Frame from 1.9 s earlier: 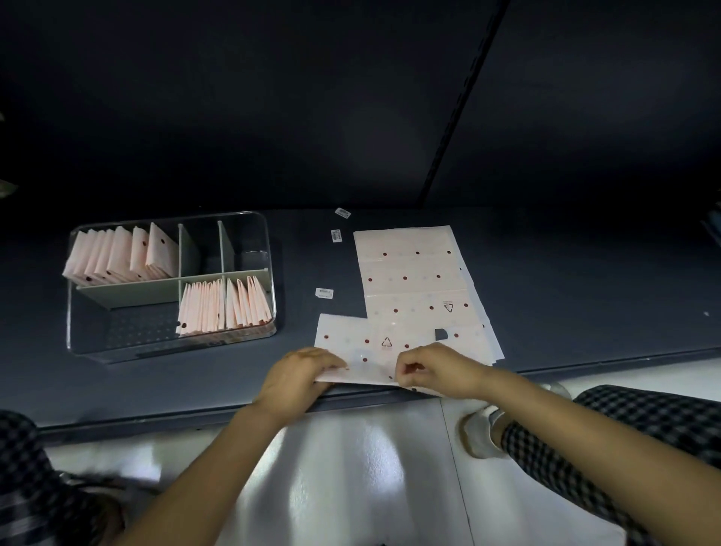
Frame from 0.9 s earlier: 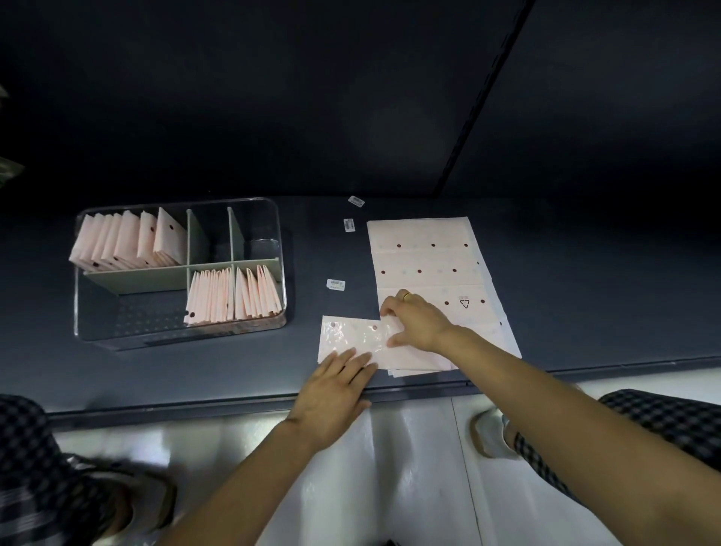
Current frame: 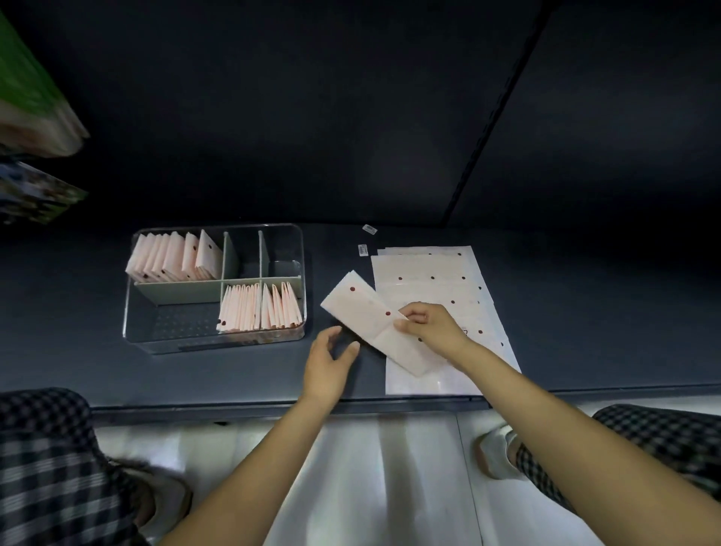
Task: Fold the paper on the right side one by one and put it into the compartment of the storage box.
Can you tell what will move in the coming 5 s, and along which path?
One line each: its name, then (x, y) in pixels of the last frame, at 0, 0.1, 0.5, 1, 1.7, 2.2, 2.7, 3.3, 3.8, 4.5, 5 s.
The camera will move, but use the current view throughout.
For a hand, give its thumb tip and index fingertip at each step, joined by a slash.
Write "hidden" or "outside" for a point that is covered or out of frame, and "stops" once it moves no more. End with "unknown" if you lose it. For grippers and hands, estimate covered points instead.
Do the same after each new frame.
pink dotted plastic bag: (381, 323) (374, 320) (372, 318) (374, 343) (340, 314) (261, 246) (218, 245) (217, 254) stops
pink dotted plastic bag: (437, 302) (437, 302) (437, 302) (437, 302) (437, 302) (437, 302) (437, 302) (437, 302) (437, 302) (428, 327) (409, 338)
left hand: (355, 343)/(342, 328) (358, 336)/(347, 326) (347, 319)/(356, 322) (335, 293)/(352, 307) (312, 318)/(314, 318) (202, 259)/(200, 253) (201, 280)/(191, 262) (209, 284)/(207, 275) (350, 397)/(357, 367) (368, 414)/(376, 360) (381, 372)/(380, 351)
right hand: (395, 323)/(392, 321) (389, 317)/(388, 317) (386, 316)/(379, 311) (388, 320)/(385, 314) (360, 289)/(352, 303) (261, 257)/(260, 242) (221, 254)/(226, 245) (217, 238)/(226, 259) (417, 405)/(415, 369) (416, 390)/(414, 392) (396, 331)/(393, 334)

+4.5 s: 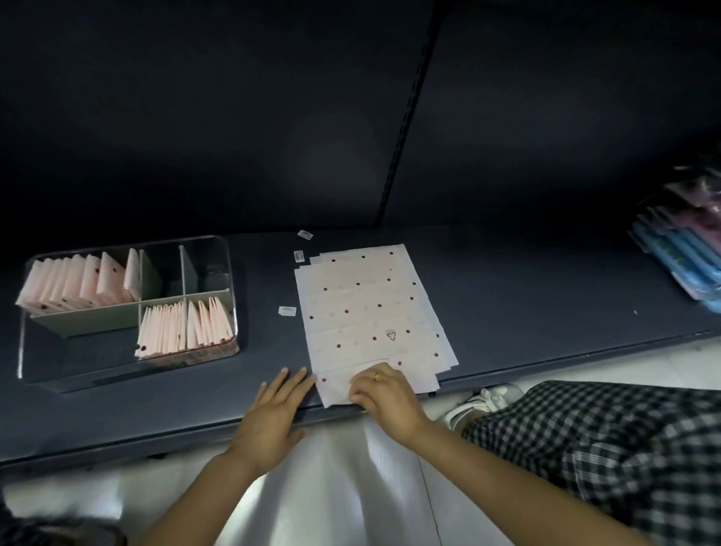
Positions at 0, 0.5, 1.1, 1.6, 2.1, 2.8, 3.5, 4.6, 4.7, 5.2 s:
pink dotted plastic bag: (365, 326) (343, 337) (330, 325) (334, 326) (336, 324) (331, 320) (314, 301) (197, 305) (181, 299) (154, 246)
left hand: (309, 421)/(313, 366) (317, 378)/(315, 357) (330, 422)/(320, 376) (320, 394)/(312, 355) (315, 361)/(310, 353) (327, 363)/(319, 329) (296, 309)/(300, 305) (185, 271)/(186, 274) (174, 274)/(166, 269) (115, 287)/(120, 283)
right hand: (354, 390)/(353, 392) (327, 335)/(324, 338) (309, 286)/(304, 293) (341, 379)/(337, 347) (380, 365)/(376, 358) (338, 311)/(338, 299) (310, 298)/(309, 291) (199, 292)/(191, 285) (183, 294)/(187, 295) (160, 244)/(158, 237)

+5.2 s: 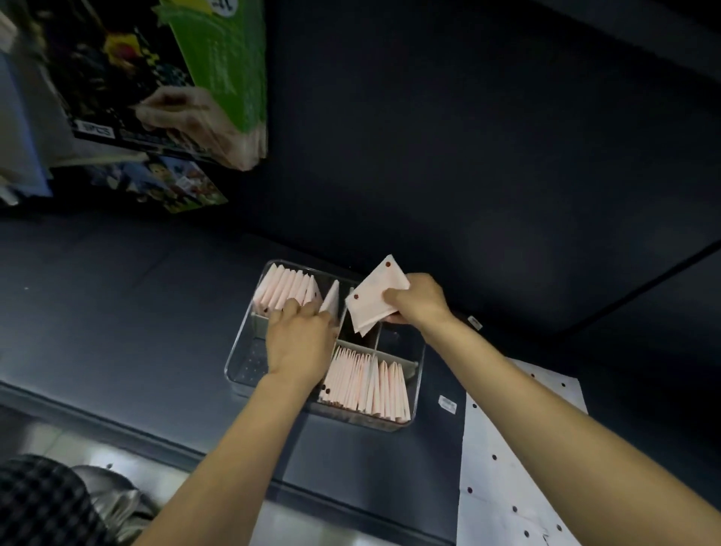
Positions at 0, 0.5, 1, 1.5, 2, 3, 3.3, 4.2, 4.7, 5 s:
pink dotted plastic bag: (375, 294) (330, 283) (326, 306) stops
pink dotted plastic bag: (518, 467) (518, 467) (518, 467) (539, 475) (554, 472) (510, 436) (513, 438) (507, 470) (498, 469) (511, 442)
left hand: (333, 321)/(330, 314) (305, 326)/(310, 310) (367, 329)/(367, 319) outside/(473, 529) (530, 492)/(530, 486) (474, 517)/(488, 485) (500, 477)/(499, 451) (485, 500)/(504, 482) (481, 523)/(491, 499) (495, 449)/(485, 426)
right hand: (386, 297)/(383, 287) (331, 292)/(339, 295) (383, 330)/(381, 333) outside (575, 502)/(560, 498) (523, 485)/(523, 462) (538, 512)/(546, 504) (509, 465)/(504, 434) (498, 466)/(503, 455) (518, 443)/(517, 434)

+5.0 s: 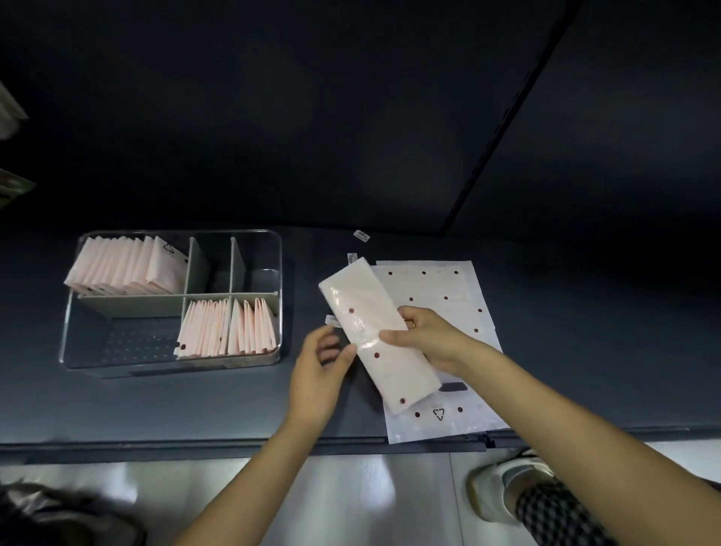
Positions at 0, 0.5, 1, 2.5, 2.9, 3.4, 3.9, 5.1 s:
pink dotted plastic bag: (377, 337) (346, 335) (278, 346) (163, 263) (169, 264) stops
pink dotted plastic bag: (443, 326) (443, 326) (443, 326) (443, 326) (443, 326) (443, 326) (424, 365) (414, 339)
left hand: (352, 348)/(342, 330) (316, 327)/(324, 319) (257, 290)/(265, 302) (138, 275)/(147, 269) (180, 275)/(184, 267) (334, 429)/(341, 385) (372, 425)/(375, 377) (380, 384)/(384, 359)
right hand: (377, 336)/(380, 327) (362, 320)/(351, 310) (325, 297)/(295, 297) (155, 247)/(173, 275) (248, 267)/(256, 280) (420, 468)/(413, 425) (406, 396)/(406, 391) (421, 388)/(420, 385)

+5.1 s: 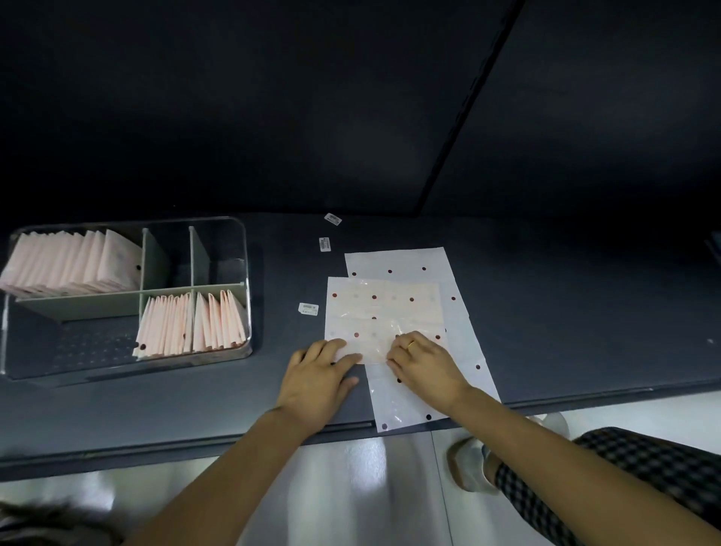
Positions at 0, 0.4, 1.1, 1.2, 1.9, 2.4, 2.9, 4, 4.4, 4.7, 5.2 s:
pink dotted plastic bag: (385, 322) (366, 360) (372, 363) (372, 364) (343, 333) (305, 325) (255, 317) (125, 232) (128, 250) (128, 253) (128, 259)
left hand: (357, 369)/(361, 344) (324, 373)/(326, 351) (351, 418)/(354, 385) (351, 419)/(353, 386) (318, 341)/(325, 339) (280, 314)/(285, 311) (211, 286)/(228, 297) (103, 254)/(93, 250) (102, 258)/(107, 256) (148, 248)/(152, 248) (337, 419)/(342, 369)
right hand: (399, 370)/(398, 367) (387, 365)/(391, 372) (367, 361)/(371, 331) (367, 360)/(373, 339) (336, 322)/(342, 317) (305, 317)/(298, 307) (277, 259)/(261, 263) (100, 229)/(136, 249) (120, 262)/(136, 276) (231, 277)/(231, 276) (424, 457)/(413, 396)

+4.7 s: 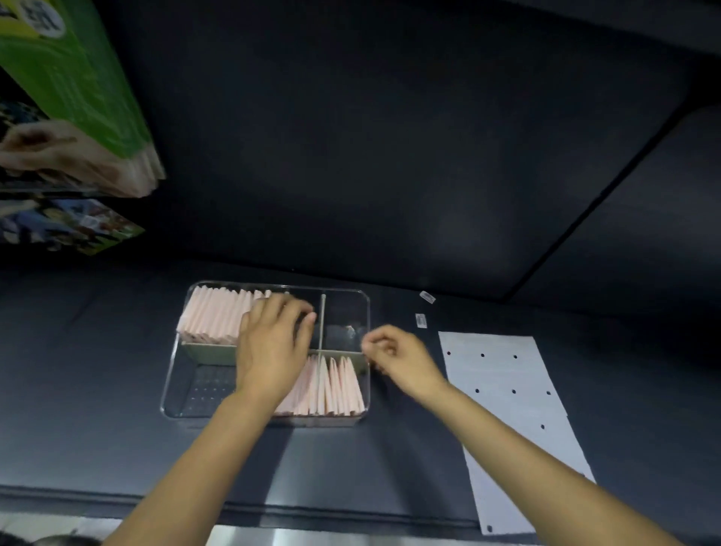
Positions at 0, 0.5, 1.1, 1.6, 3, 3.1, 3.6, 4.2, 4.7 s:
pink dotted plastic bag: (513, 414) (513, 414) (499, 413) (480, 404) (482, 439) (480, 438) (471, 436) (476, 427) (466, 418)
left hand: (306, 314)/(305, 314) (442, 512)/(445, 454) (443, 425)/(440, 396) (469, 496)/(465, 442) (474, 423)/(471, 426) (470, 414)/(472, 402) (485, 495)/(473, 458) (479, 430)/(473, 424) (459, 413)/(468, 409)
right hand: (360, 347)/(360, 346) outside/(517, 499) (517, 405)/(516, 409) (482, 370)/(482, 353) (528, 439)/(534, 445) (521, 428)/(525, 435) (491, 430)/(491, 403) (499, 431)/(490, 423) (502, 424)/(495, 413)

